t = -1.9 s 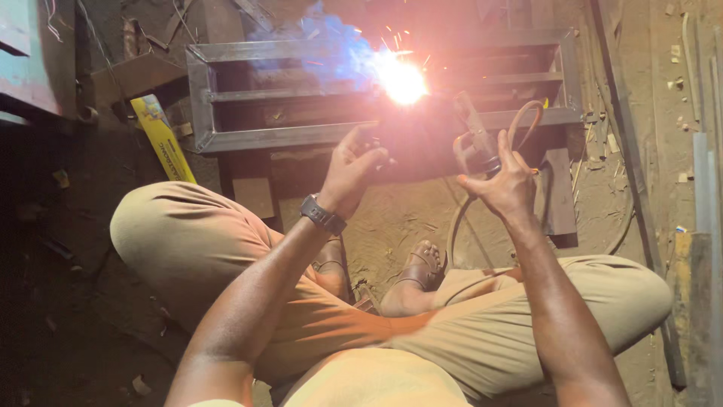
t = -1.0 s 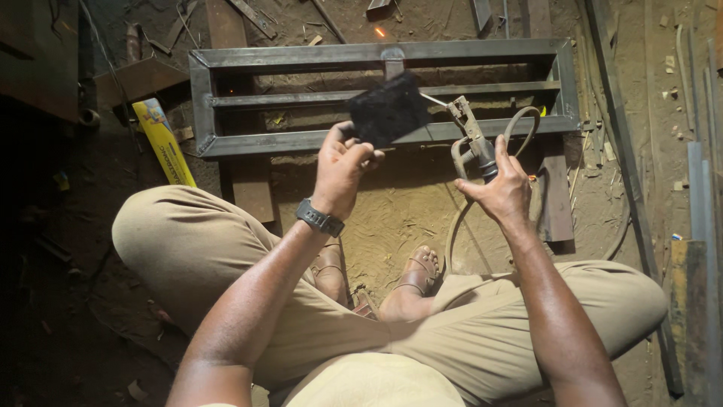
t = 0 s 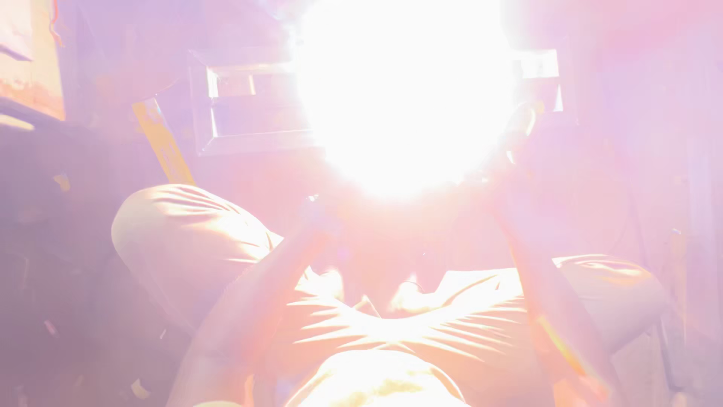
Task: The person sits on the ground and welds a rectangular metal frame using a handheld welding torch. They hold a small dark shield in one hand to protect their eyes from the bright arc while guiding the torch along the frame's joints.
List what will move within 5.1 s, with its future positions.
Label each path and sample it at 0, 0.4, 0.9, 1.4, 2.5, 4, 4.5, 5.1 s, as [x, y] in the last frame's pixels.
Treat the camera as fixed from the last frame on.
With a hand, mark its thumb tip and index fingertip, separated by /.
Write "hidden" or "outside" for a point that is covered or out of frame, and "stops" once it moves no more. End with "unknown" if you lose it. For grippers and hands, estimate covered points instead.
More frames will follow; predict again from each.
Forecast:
small dark welding glass shield: [370, 111] [340, 94] [422, 130] hidden [415, 133] [337, 111] [413, 137] [335, 111]
left hand: [379, 151]/[373, 126] [336, 133]/[321, 117] [392, 148]/[389, 121] [380, 155]/[371, 129] [385, 157]/[386, 135] [338, 147]/[325, 132] [385, 165]/[384, 140] [338, 146]/[322, 132]

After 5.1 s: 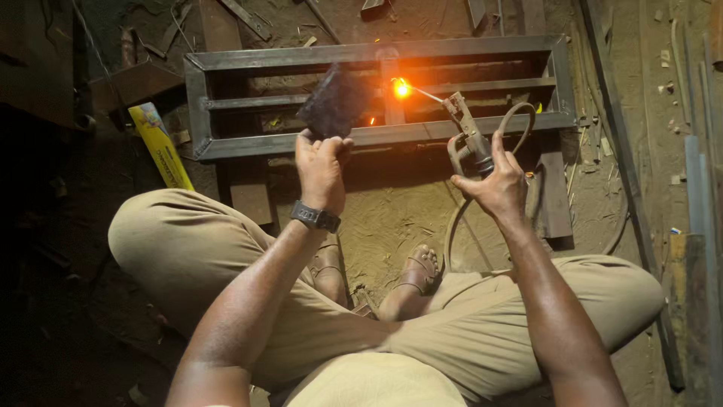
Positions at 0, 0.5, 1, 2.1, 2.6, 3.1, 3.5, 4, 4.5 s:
small dark welding glass shield: [337, 103] [391, 113] hidden [330, 128] [339, 130] [373, 144] [401, 155] [412, 156] [333, 111]
welding torch (electrode holder with cable): [470, 135] [465, 138] [483, 158] [464, 167] [461, 163] [467, 169] [472, 167] [482, 161] [483, 162]
left hand: [338, 139]/[322, 123] [368, 148]/[362, 125] [378, 150]/[371, 125] [329, 167]/[313, 150] [336, 167]/[320, 151] [375, 182]/[374, 161] [380, 180]/[377, 153] [385, 175]/[384, 147] [328, 145]/[316, 129]
right hand: [456, 182]/[502, 131] [450, 183]/[497, 134] [456, 181]/[504, 134] [456, 215]/[488, 165] [453, 210]/[485, 161] [454, 211]/[488, 163] [458, 207]/[494, 159] [463, 208]/[507, 160] [463, 209]/[507, 165]

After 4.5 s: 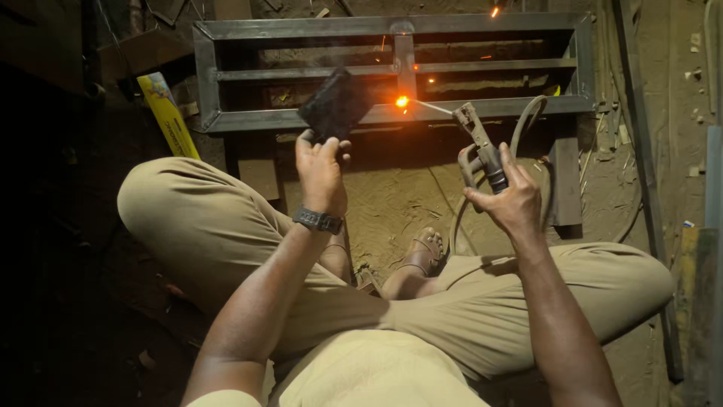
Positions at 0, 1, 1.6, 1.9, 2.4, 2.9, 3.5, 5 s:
small dark welding glass shield: [337, 106] [429, 118] [425, 119] [416, 126] [339, 104] [411, 122] [407, 132] [357, 109]
welding torch (electrode holder with cable): [482, 147] [497, 124] [490, 125] [480, 132] [479, 126] [472, 129] stops
left hand: [335, 140]/[320, 126] [403, 139]/[398, 114] [398, 142]/[394, 118] [390, 147]/[387, 125] [341, 139]/[324, 125] [384, 151]/[380, 131] [383, 157]/[377, 134] [351, 143]/[340, 129]
right hand: [469, 195]/[506, 148] [482, 170]/[520, 116] [477, 172]/[513, 119] [470, 177]/[502, 127] [470, 174]/[504, 122] [463, 176]/[494, 123] stops

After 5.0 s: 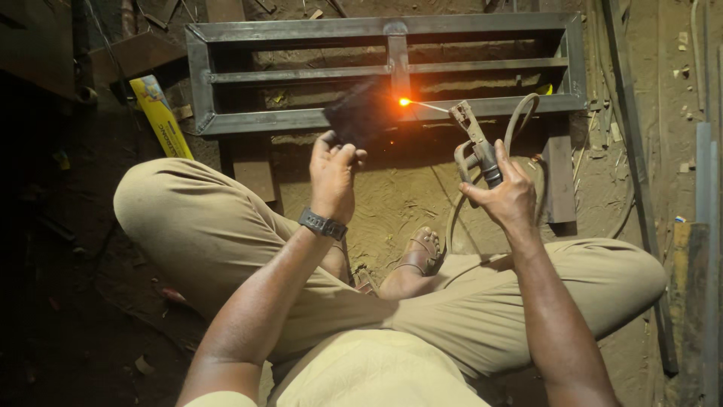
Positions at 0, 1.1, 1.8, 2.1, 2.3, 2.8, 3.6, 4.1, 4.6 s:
small dark welding glass shield: [361, 112] [415, 145] [412, 148] [385, 130] [339, 123] [401, 142] [378, 136] [367, 88] [411, 70]
welding torch (electrode holder with cable): [478, 144] [478, 154] [476, 153] [480, 145] [474, 151] [472, 155] [486, 131] [485, 118] [586, 104]
left hand: [351, 147]/[343, 130] [387, 166]/[387, 140] [383, 171]/[385, 146] [363, 161]/[354, 140] [338, 156]/[326, 140] [373, 166]/[368, 145] [371, 170]/[365, 156] [360, 119]/[354, 112] [396, 96]/[391, 77]
right hand: [462, 189]/[502, 141] [462, 191]/[502, 147] [460, 193]/[499, 148] [461, 189]/[502, 143] [459, 196]/[497, 151] [457, 198]/[494, 152] [471, 180]/[523, 128] [464, 158]/[515, 117] [539, 131]/[616, 96]

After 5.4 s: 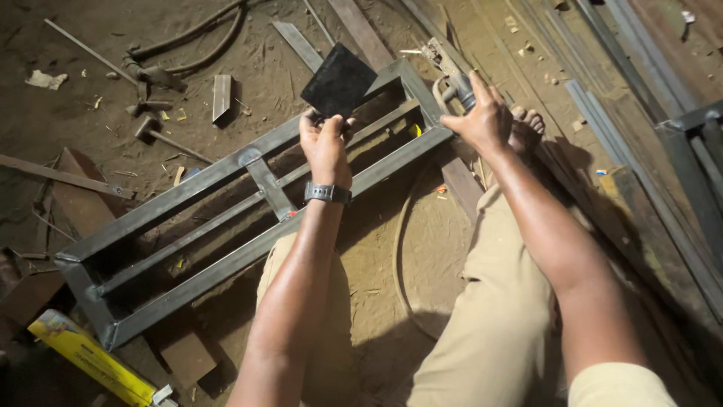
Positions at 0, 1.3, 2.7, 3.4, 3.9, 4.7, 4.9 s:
small dark welding glass shield: [339, 83] [329, 82] [366, 74] [379, 76] [410, 95] [356, 77] [392, 78]
welding torch (electrode holder with cable): [452, 74] [468, 74] [468, 68] stops
left hand: [338, 118]/[327, 108] [334, 115]/[321, 107] [354, 112]/[343, 97] [361, 113]/[353, 97] [386, 123]/[381, 101] [350, 112]/[340, 101] [370, 116]/[364, 96]
right hand: [445, 119]/[477, 72] [452, 120]/[495, 74] [454, 114]/[496, 73] [450, 116]/[490, 74] [450, 103]/[481, 74] [451, 116]/[490, 73] [450, 112]/[488, 68]

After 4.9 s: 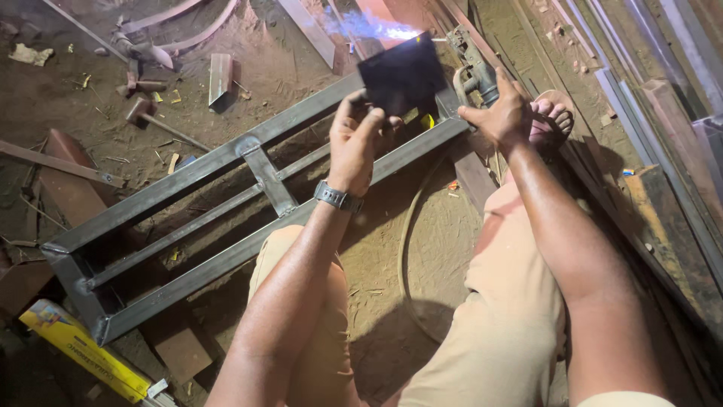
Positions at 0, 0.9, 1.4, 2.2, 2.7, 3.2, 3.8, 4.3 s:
small dark welding glass shield: [402, 75] [341, 78] [415, 89] [354, 74] [398, 81] [416, 92] [350, 77] [418, 94]
left hand: [379, 114]/[373, 93] [345, 112]/[333, 104] [385, 119]/[383, 99] [349, 112]/[338, 102] [373, 114]/[370, 97] [389, 121]/[385, 99] [345, 111]/[334, 103] [389, 120]/[385, 99]
right hand: [460, 111]/[502, 65] [461, 112]/[503, 67] [462, 114]/[498, 70] [464, 108]/[501, 70] [458, 113]/[500, 70] [459, 112]/[496, 68] [461, 114]/[500, 72] [464, 113]/[491, 76]

